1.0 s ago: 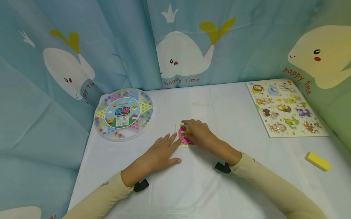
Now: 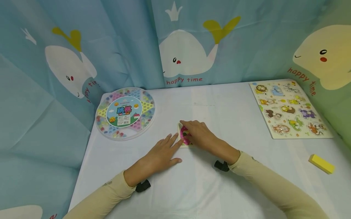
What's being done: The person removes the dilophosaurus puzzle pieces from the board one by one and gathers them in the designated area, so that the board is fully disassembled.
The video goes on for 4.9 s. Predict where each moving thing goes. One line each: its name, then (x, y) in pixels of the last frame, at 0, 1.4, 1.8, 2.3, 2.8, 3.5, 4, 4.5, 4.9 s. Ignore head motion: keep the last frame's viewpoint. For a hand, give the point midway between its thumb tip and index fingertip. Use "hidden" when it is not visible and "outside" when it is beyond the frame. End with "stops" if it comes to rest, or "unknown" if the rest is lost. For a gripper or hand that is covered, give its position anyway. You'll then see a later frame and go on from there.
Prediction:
pink and white dinosaur head puzzle piece: (184, 128) (183, 129) (184, 129) (183, 128) (210, 116) (216, 118) stops
right hand: (190, 130) (188, 131) (188, 131) (188, 127) (217, 114) (223, 116) (212, 116) (198, 130) (197, 130)

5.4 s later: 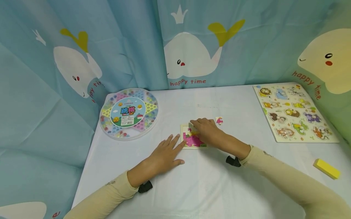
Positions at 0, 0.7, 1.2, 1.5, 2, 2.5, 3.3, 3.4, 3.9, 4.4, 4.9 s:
white puzzle piece with pink tab: (192, 129) (193, 130) (192, 129) (192, 130) (193, 130) (193, 130) (195, 129) (198, 126) (230, 115) (232, 119) (233, 120)
right hand: (201, 129) (200, 132) (201, 131) (201, 131) (201, 132) (200, 132) (205, 128) (208, 126) (239, 113) (240, 117) (234, 116)

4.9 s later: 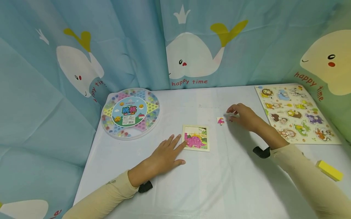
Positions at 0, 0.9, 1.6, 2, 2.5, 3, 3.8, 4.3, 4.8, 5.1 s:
green and white corner puzzle piece: (202, 130) (203, 131) (203, 130) (203, 130) (208, 127) (244, 118) (252, 122) stops
right hand: (235, 116) (208, 132) (208, 133) (209, 133) (217, 126) (252, 116) (258, 119) (227, 120) (197, 137) (195, 139)

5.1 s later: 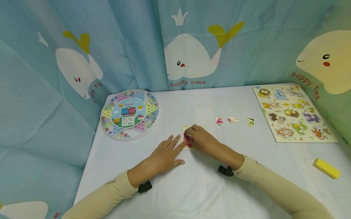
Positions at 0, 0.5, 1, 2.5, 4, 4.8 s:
pink and green dinosaur neck puzzle piece: (188, 137) (188, 136) (190, 136) (221, 131) stops
right hand: (194, 139) (193, 139) (198, 135) (229, 129) (200, 138) (206, 130)

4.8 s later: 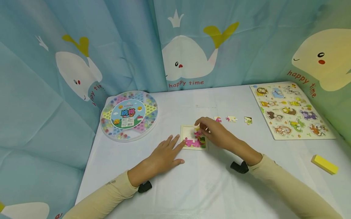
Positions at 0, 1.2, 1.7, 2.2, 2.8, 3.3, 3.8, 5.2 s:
pink and yellow puzzle piece: (198, 133) (233, 129) stops
green, yellow and pink edge puzzle piece: (202, 139) (202, 139) (202, 139) (202, 139) (200, 137) (200, 137) (207, 131) (248, 130)
right hand: (205, 129) (239, 126) (238, 126) (215, 135) (207, 139) (207, 137) (215, 129) (256, 130)

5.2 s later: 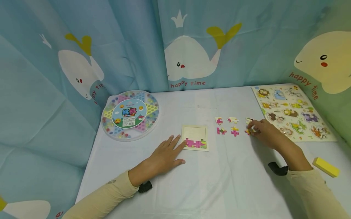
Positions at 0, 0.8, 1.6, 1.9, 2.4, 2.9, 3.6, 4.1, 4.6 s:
pink and green corner puzzle piece: (189, 144) (189, 144) (188, 143) (188, 143) (193, 142) (221, 133) (223, 143) (223, 142) (223, 141)
right hand: (257, 131) (201, 140) (193, 142) (193, 144) (199, 140) (229, 132) (229, 140) (218, 139) (203, 144)

